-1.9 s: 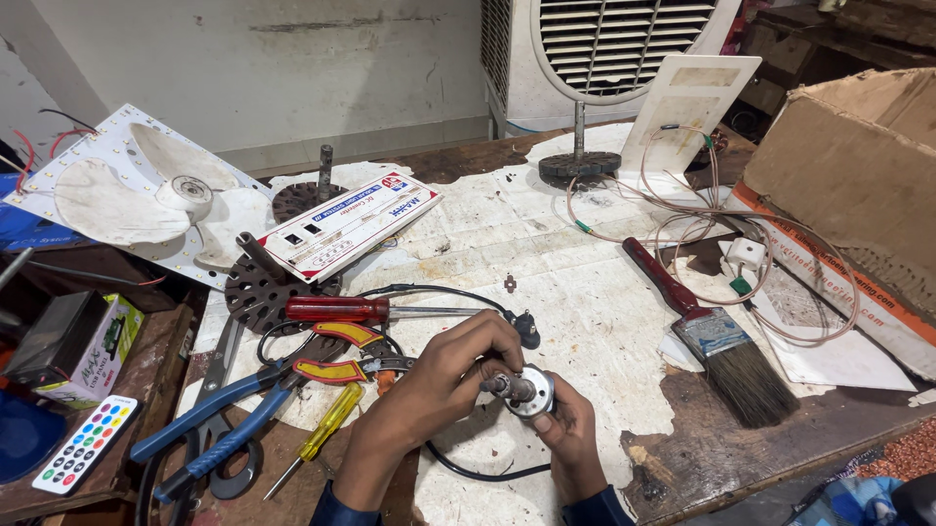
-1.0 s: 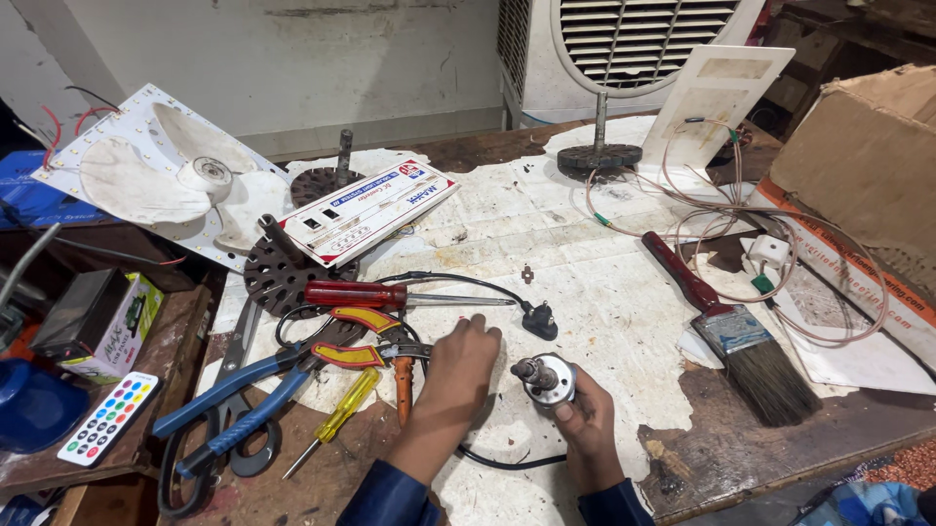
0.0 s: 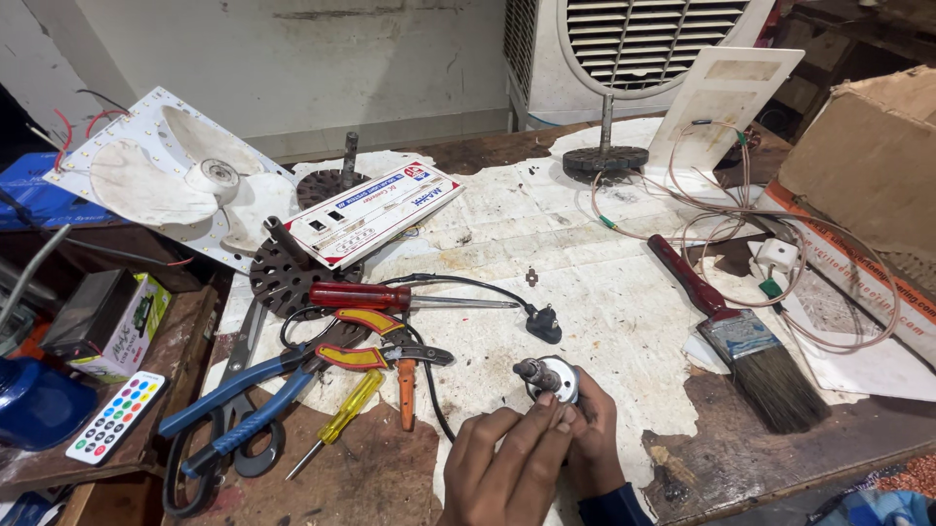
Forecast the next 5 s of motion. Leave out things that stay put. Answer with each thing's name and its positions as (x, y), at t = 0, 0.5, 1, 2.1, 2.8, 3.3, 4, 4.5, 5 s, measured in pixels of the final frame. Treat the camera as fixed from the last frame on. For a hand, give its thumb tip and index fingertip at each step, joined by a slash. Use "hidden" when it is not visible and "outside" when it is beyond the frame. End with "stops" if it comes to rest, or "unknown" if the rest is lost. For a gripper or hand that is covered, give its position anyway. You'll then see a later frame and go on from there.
soldering iron with black cord: (551, 380) (535, 380) (527, 380) (534, 377) (521, 370) (523, 374) (523, 379) (521, 371) (525, 368)
left hand: (556, 440)/(557, 423) (570, 427)/(580, 407) (559, 422)/(561, 406) (525, 402)/(535, 332) (552, 404)/(563, 348) (558, 409)/(564, 355) (557, 412)/(575, 379) (529, 402)/(561, 350) (565, 408)/(568, 358)
right hand: (568, 403)/(546, 377) (566, 377)/(533, 378) (549, 401)/(539, 391) (533, 399)/(543, 389) (553, 389)/(539, 390) (551, 398)/(541, 388) (569, 371)/(548, 387) (537, 394)/(534, 388) (554, 389)/(540, 384)

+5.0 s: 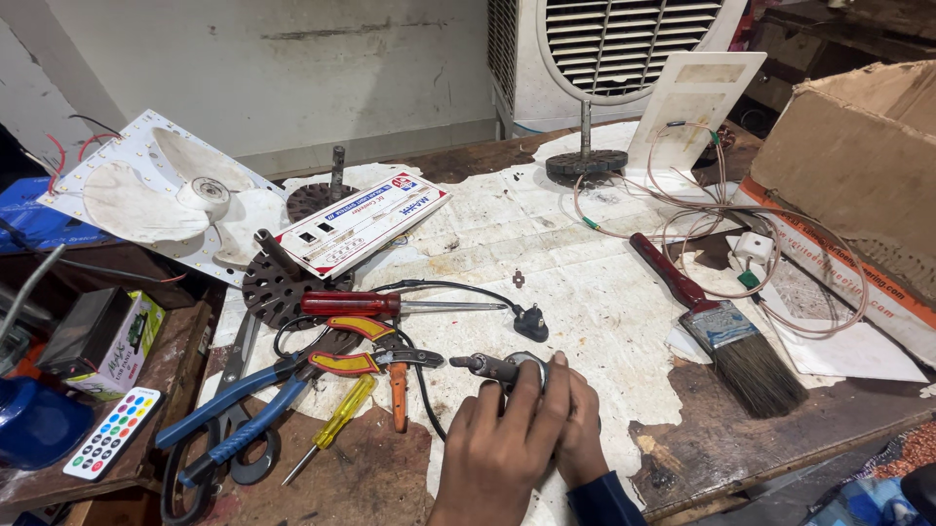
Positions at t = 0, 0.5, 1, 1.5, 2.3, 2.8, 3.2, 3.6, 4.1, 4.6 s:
soldering iron with black cord: (519, 371) (521, 370) (517, 374) (520, 374) (540, 369) (541, 379) (548, 383) (537, 378) (539, 368) (538, 362)
red-handled screwdriver: (388, 305) (388, 305) (388, 305) (388, 305) (392, 303) (395, 308) (377, 301) (348, 289) (320, 338) (317, 336)
left hand: (558, 407)/(557, 357) (526, 409)/(538, 355) (548, 404)/(549, 360) (559, 417)/(558, 376) (353, 306)/(302, 298) (346, 293)/(312, 310) (306, 288)/(283, 289) (251, 271)/(210, 266) (172, 286)/(160, 273) (141, 286)/(106, 280)
right hand: (548, 390)/(535, 386) (540, 398)/(529, 379) (555, 378)/(545, 404) (560, 380)/(542, 397) (552, 393)/(540, 366) (555, 398)/(541, 374) (563, 407)/(546, 375) (552, 401)/(537, 380) (554, 391)/(538, 365) (552, 384)/(538, 362)

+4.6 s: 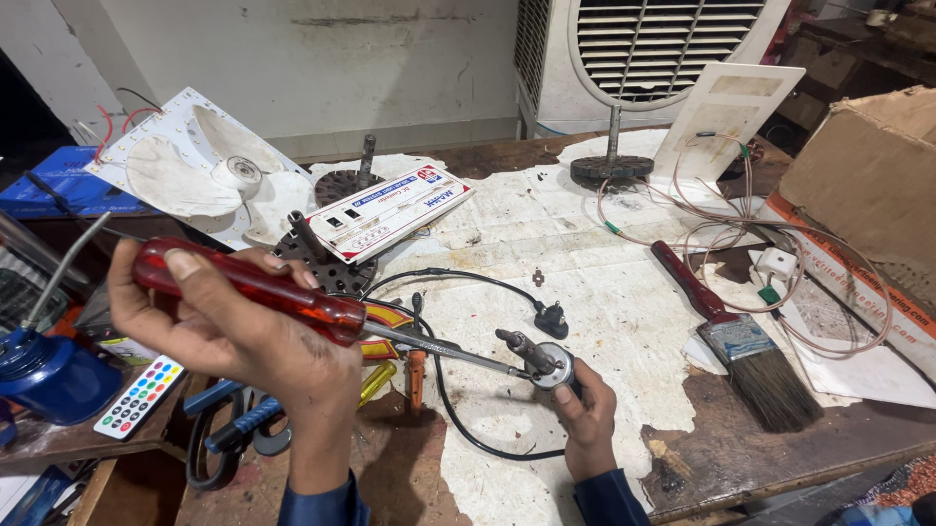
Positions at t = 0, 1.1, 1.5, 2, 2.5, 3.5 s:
red-handled screwdriver: (339, 319) (374, 288) (373, 286) (374, 279) (374, 283) (371, 287)
left hand: (179, 257)/(145, 249) (227, 231)/(200, 176) (221, 225)/(202, 184) (223, 213)/(211, 175) (229, 226)/(206, 168) (223, 238)/(211, 179)
right hand: (560, 384)/(547, 362) (550, 380)/(550, 380) (548, 380)/(549, 381) (545, 376)/(547, 373) (543, 373)/(549, 371) (532, 376)/(546, 372)

